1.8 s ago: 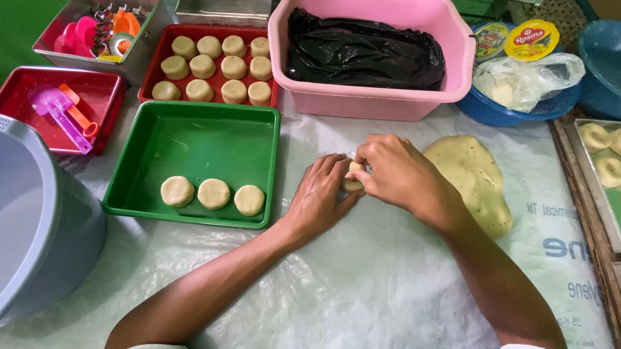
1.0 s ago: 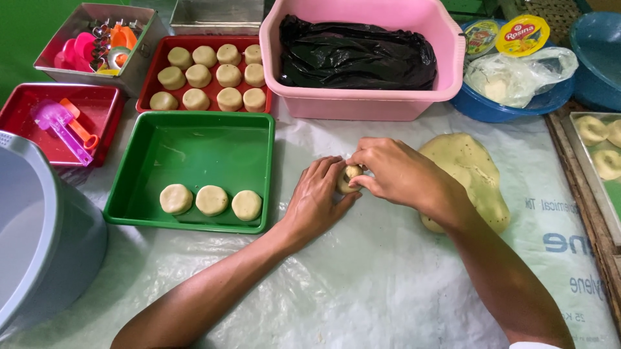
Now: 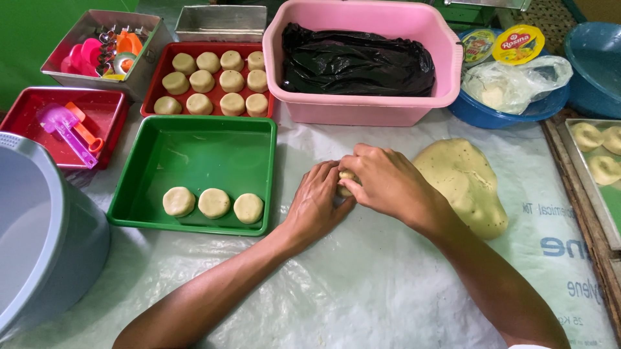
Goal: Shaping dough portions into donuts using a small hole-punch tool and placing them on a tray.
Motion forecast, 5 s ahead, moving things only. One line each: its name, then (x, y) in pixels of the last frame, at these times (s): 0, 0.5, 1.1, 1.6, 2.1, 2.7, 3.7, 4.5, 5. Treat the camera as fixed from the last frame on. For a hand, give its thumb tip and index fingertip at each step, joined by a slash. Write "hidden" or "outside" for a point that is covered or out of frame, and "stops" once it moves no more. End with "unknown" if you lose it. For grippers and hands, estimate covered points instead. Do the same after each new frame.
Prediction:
metal cone nozzle (hole punch): (346, 176) (351, 177) (348, 177) (366, 171) (384, 173) (377, 170) (380, 167) stops
left hand: (355, 199)/(346, 173) (354, 200)/(348, 169) (357, 201)/(348, 169) (359, 202)/(348, 151) (356, 197)/(363, 168) (356, 199)/(363, 170) (352, 197)/(358, 177) (350, 197)/(361, 171) (354, 207)/(367, 165)
right hand: (347, 182)/(351, 178) (354, 182)/(362, 176) (351, 184)/(360, 175) (362, 180)/(375, 169) (385, 182)/(397, 171) (383, 179)/(384, 171) (387, 178)/(385, 167) stops

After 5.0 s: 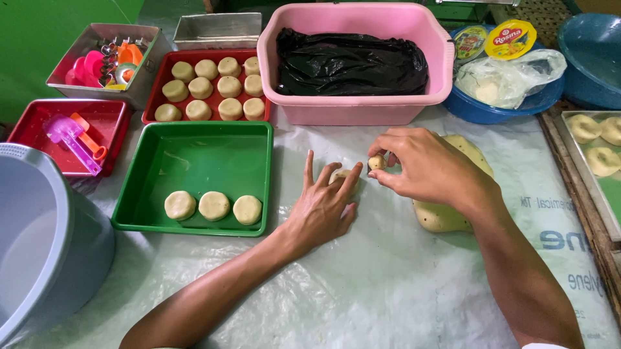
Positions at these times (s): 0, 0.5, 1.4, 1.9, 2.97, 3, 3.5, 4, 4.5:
metal cone nozzle (hole punch): (375, 165) (376, 166) (376, 167) (378, 168) (373, 184) (373, 184) (370, 187) (365, 189) (365, 189)
left hand: (349, 205)/(360, 163) (352, 202)/(359, 163) (357, 200)/(358, 166) (355, 195)/(354, 164) (353, 193)/(354, 175) (354, 193)/(354, 175) (350, 199)/(346, 163) (344, 182)/(332, 164) (338, 184)/(333, 174)
right hand: (378, 175)/(381, 164) (378, 174)/(382, 166) (377, 174)/(384, 168) (378, 176)/(387, 170) (376, 178)/(386, 180) (376, 178)/(386, 180) (375, 181)/(385, 187) (368, 177)/(373, 178) (350, 184)/(351, 179)

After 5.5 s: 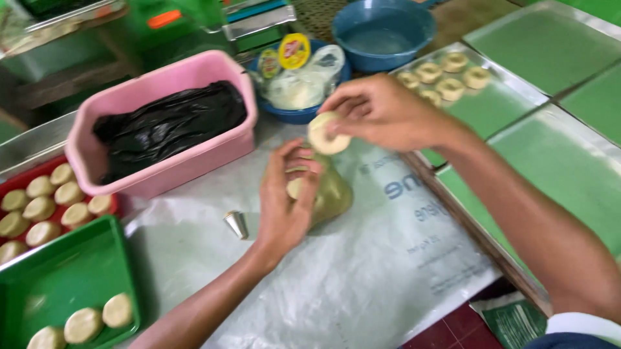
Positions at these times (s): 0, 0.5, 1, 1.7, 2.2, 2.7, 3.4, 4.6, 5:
round dough portion: (329, 133) (438, 128) (429, 134) (432, 142) stops
round dough portion: (46, 340) (46, 340) (46, 340) (46, 340) (46, 340) (46, 340) (46, 340) outside (78, 296)
left hand: (318, 172)/(302, 141) (429, 200)/(427, 171) (432, 199)/(431, 163) (364, 266)/(364, 224) (271, 305)/(273, 286) (252, 301)/(255, 283) (211, 260)/(191, 238) (205, 246)/(192, 244) (201, 253)/(201, 249)
right hand: (328, 130)/(322, 113) (444, 117)/(440, 113) (435, 127)/(431, 120) (439, 109)/(434, 108) (304, 170)/(307, 165) (133, 280)/(135, 274) outside/(25, 342) outside (48, 311)/(29, 287)

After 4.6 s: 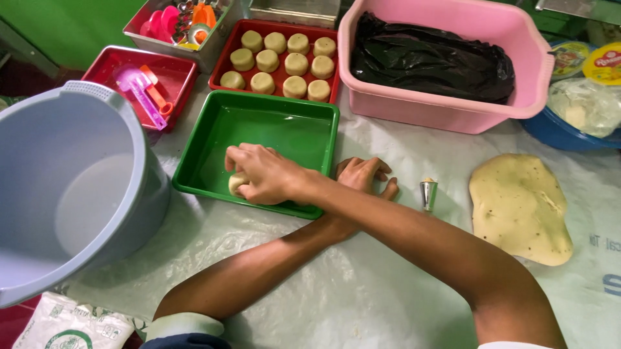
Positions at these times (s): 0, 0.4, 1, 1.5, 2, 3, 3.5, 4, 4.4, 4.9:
metal cone nozzle (hole punch): (428, 194) (428, 194) (428, 194) (428, 189) (440, 164) (416, 154) (415, 152) (410, 155) (406, 157) (404, 157)
round dough portion: (239, 183) (315, 156) (408, 148) (404, 160) (407, 165) (403, 164) stops
left hand: (395, 183)/(387, 174) (392, 187)/(385, 182) (423, 158)/(408, 138) (416, 152)/(417, 145) (420, 184)/(414, 140) (421, 179)/(410, 140) (415, 170)/(409, 155) (412, 181)/(402, 155) stops
right hand: (242, 191)/(233, 171) (319, 156)/(316, 126) (427, 146)/(429, 132) (437, 176)/(441, 168) (441, 176)/(448, 162) (427, 154)/(424, 146) (423, 156)/(418, 149) (418, 157)/(415, 156) (414, 158)/(414, 161) (411, 158)/(413, 163)

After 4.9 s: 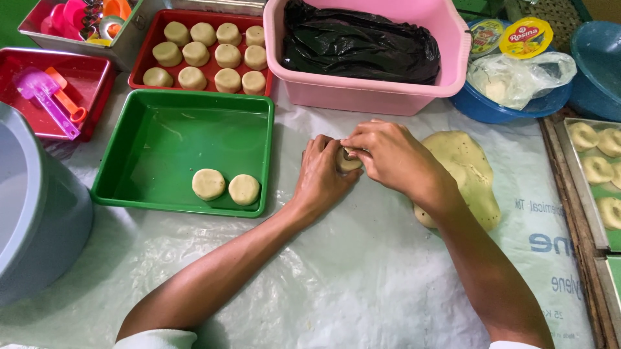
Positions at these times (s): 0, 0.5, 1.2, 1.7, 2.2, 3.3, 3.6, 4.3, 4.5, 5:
metal cone nozzle (hole punch): (348, 153) (353, 153) (354, 153) (353, 153) (354, 155) (353, 151) (351, 153) (388, 136) stops
left hand: (357, 175)/(344, 153) (355, 173)/(346, 150) (357, 173)/(348, 149) (355, 174)/(347, 152) (355, 174)/(347, 151) (356, 174)/(347, 148) (356, 174)/(345, 151) (357, 175)/(363, 143) (359, 176)/(367, 148) (355, 169)/(360, 157)
right hand: (352, 155)/(354, 159) (355, 162)/(358, 155) (352, 158)/(352, 144) (352, 162)/(359, 153) (358, 166)/(357, 155) (350, 158)/(354, 146) (350, 159)/(353, 148) (387, 139)/(395, 125) stops

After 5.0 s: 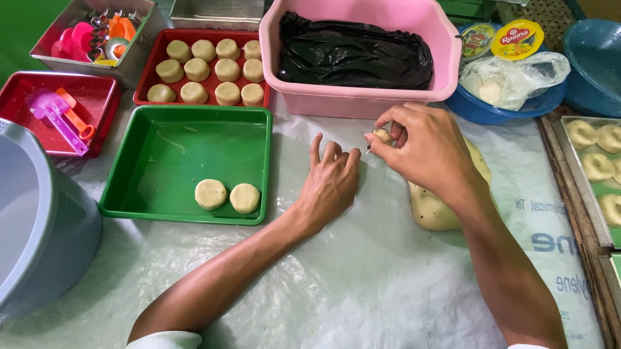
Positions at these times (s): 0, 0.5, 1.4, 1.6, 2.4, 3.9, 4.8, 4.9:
metal cone nozzle (hole punch): (377, 140) (378, 141) (380, 144) (379, 152) (373, 170) hidden (388, 175) hidden
round dough portion: (344, 159) (344, 161) (344, 160) (344, 160) (342, 163) (346, 162) (413, 134) (461, 139)
left hand: (349, 171)/(353, 159) (343, 176)/(358, 148) (355, 183)/(355, 147) (356, 184)/(354, 151) (357, 184)/(355, 150) (342, 166)/(334, 162) (397, 134)/(378, 102) (448, 143)/(425, 104)
right hand: (375, 142)/(381, 130) (374, 144)/(380, 132) (376, 148)/(383, 136) (376, 155)/(382, 143) (375, 169)/(383, 168) (350, 165)/(355, 161) (419, 132)/(410, 112) (474, 141)/(456, 119)

